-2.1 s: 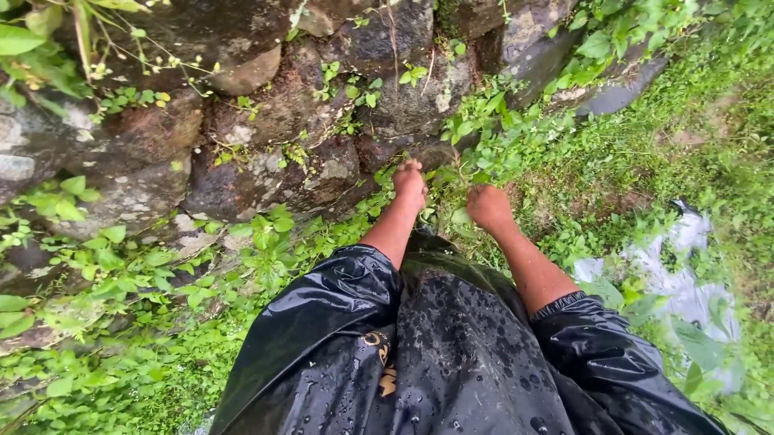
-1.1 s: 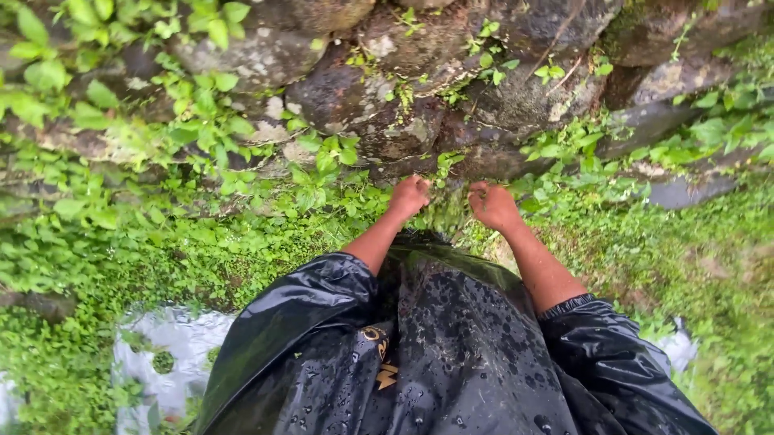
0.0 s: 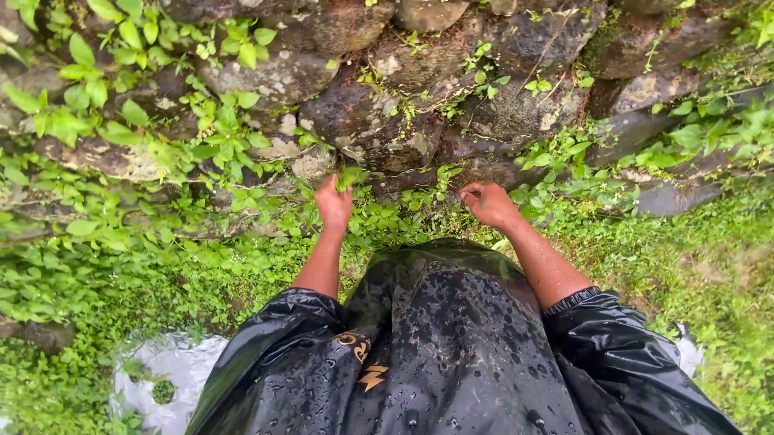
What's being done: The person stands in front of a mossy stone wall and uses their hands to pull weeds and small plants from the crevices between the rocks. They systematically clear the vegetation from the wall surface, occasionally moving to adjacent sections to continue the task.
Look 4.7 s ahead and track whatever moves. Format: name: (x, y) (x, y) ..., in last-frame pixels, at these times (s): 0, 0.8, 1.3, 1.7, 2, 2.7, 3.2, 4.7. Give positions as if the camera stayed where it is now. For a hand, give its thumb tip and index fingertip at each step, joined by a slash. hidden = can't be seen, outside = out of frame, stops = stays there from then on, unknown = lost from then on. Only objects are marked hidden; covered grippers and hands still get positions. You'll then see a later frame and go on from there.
small light-green sprig: (538, 86) (538, 86) (538, 86) (538, 86) (542, 93) (553, 153) hidden hidden
left hand: (349, 188)/(345, 183) (338, 268)/(350, 239) (478, 162)/(488, 150) (492, 109)/(494, 91) (495, 93)/(497, 85) (486, 95)/(482, 101) (431, 201)/(438, 203) (562, 73)/(558, 75)
right hand: (468, 199)/(464, 197) (436, 182)/(434, 180) (545, 164)/(550, 164) (521, 97)/(555, 87) (538, 104)/(539, 113) (553, 159)/(549, 151) (571, 113)/(579, 114) (612, 130)/(606, 128)

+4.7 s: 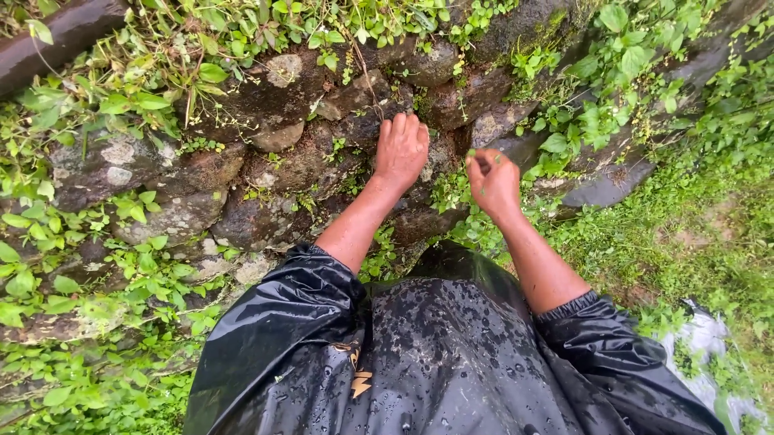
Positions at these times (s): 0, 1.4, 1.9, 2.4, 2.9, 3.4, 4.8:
left hand: (416, 133)/(416, 134) (383, 231)/(380, 220) (369, 221)/(369, 217) (337, 179)/(334, 167) (342, 145)/(343, 138) (339, 147)/(343, 149) (285, 172)/(279, 169)
right hand: (469, 163)/(466, 162) (460, 59)/(471, 50) (415, 119)/(416, 111) (405, 116)/(405, 116) (355, 117)/(367, 124) (384, 191)/(391, 196) (370, 227)/(378, 231)

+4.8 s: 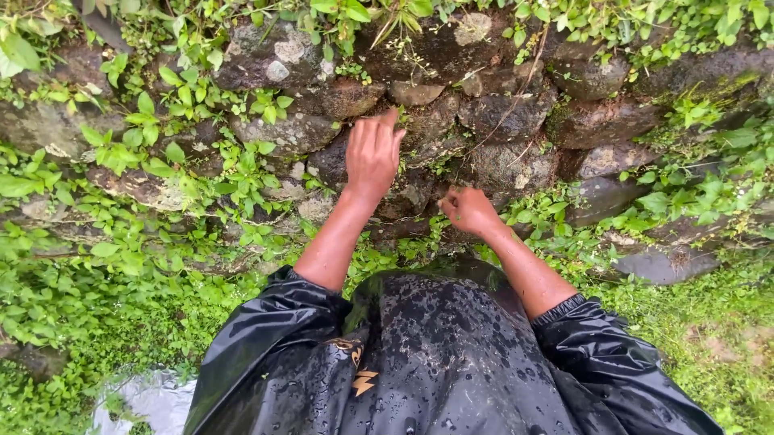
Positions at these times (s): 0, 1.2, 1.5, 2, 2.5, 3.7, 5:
left hand: (402, 127)/(395, 122) (376, 143)/(373, 133) (366, 141)/(369, 146) (419, 219)/(427, 220) (480, 247)/(516, 246) (537, 194)/(543, 189) (542, 193)/(545, 189)
right hand: (445, 210)/(449, 217) (439, 211)/(443, 217) (467, 213)/(471, 218) (529, 234)/(536, 234) (538, 244)/(541, 247) (564, 235)/(564, 238) (556, 182)/(556, 189)

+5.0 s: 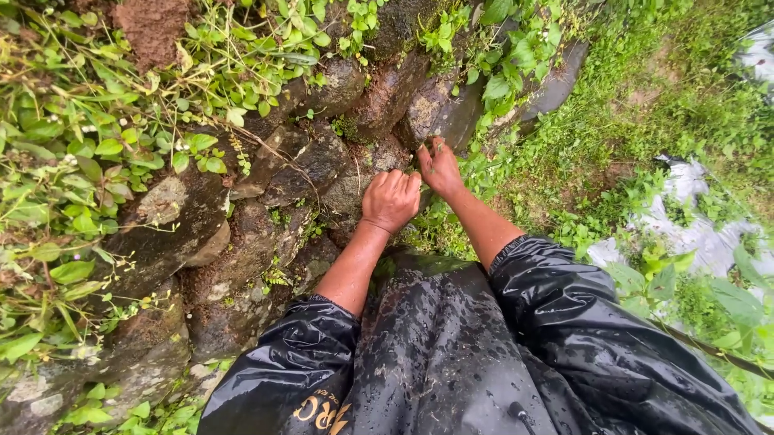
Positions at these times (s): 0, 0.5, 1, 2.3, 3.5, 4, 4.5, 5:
broad-leaved weed bunch: hidden hidden hidden hidden hidden (484, 173) (477, 166) (460, 185)
left hand: (413, 183)/(412, 179) (417, 183)/(414, 181) (415, 181)/(413, 180) (414, 185)/(414, 180) (412, 184)/(417, 177) (414, 182)/(417, 175) (415, 180)/(419, 169) (402, 173)/(407, 163)
right hand: (417, 150)/(424, 151) (410, 159)/(425, 171) (432, 170)/(440, 177) (414, 152)/(421, 159) (426, 146)/(435, 152) (419, 151)/(421, 153) (427, 153)/(426, 147) (493, 197)/(500, 191)

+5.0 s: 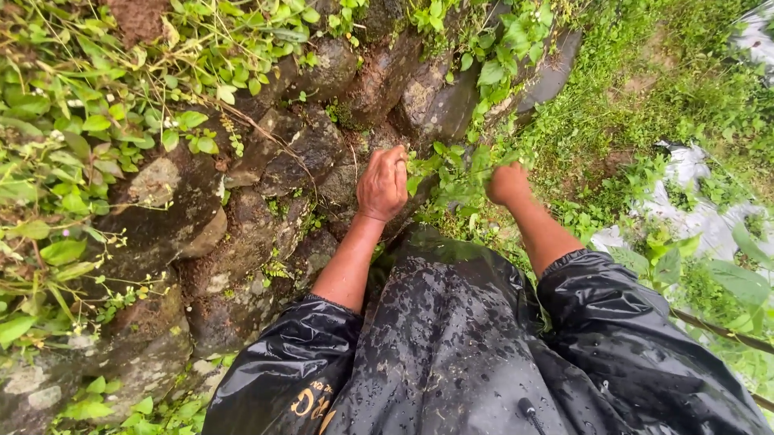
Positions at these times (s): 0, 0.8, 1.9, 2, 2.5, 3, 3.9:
right hand: (492, 187)/(498, 181) (420, 169)/(419, 171) (409, 192)/(423, 177) (411, 196)/(416, 174) (411, 200)/(415, 200) (472, 202)/(476, 201) (423, 202)/(431, 186)

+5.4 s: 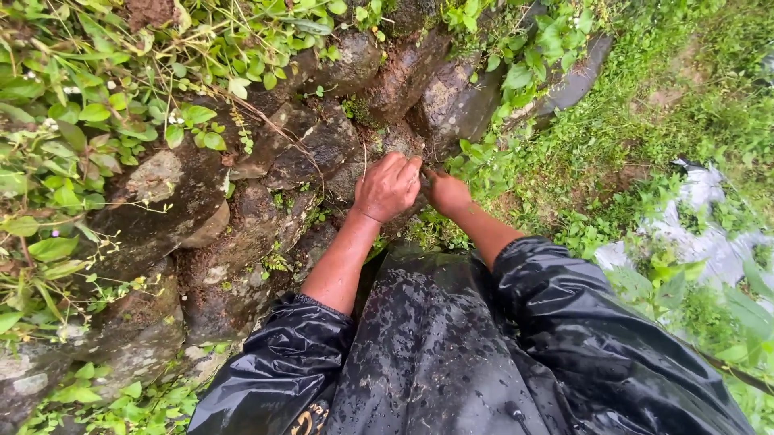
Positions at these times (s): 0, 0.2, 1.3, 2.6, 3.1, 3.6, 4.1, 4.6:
small-leaved weed tuft: hidden hidden hidden (467, 181) (484, 178) (489, 188) (481, 186) (477, 189)
right hand: (424, 192)/(424, 174) (422, 186)/(423, 184) (490, 184)/(514, 162) (485, 148)/(493, 157) (509, 171)/(512, 183) (488, 219)/(494, 217) (482, 211)/(484, 216) (488, 222)/(493, 226)

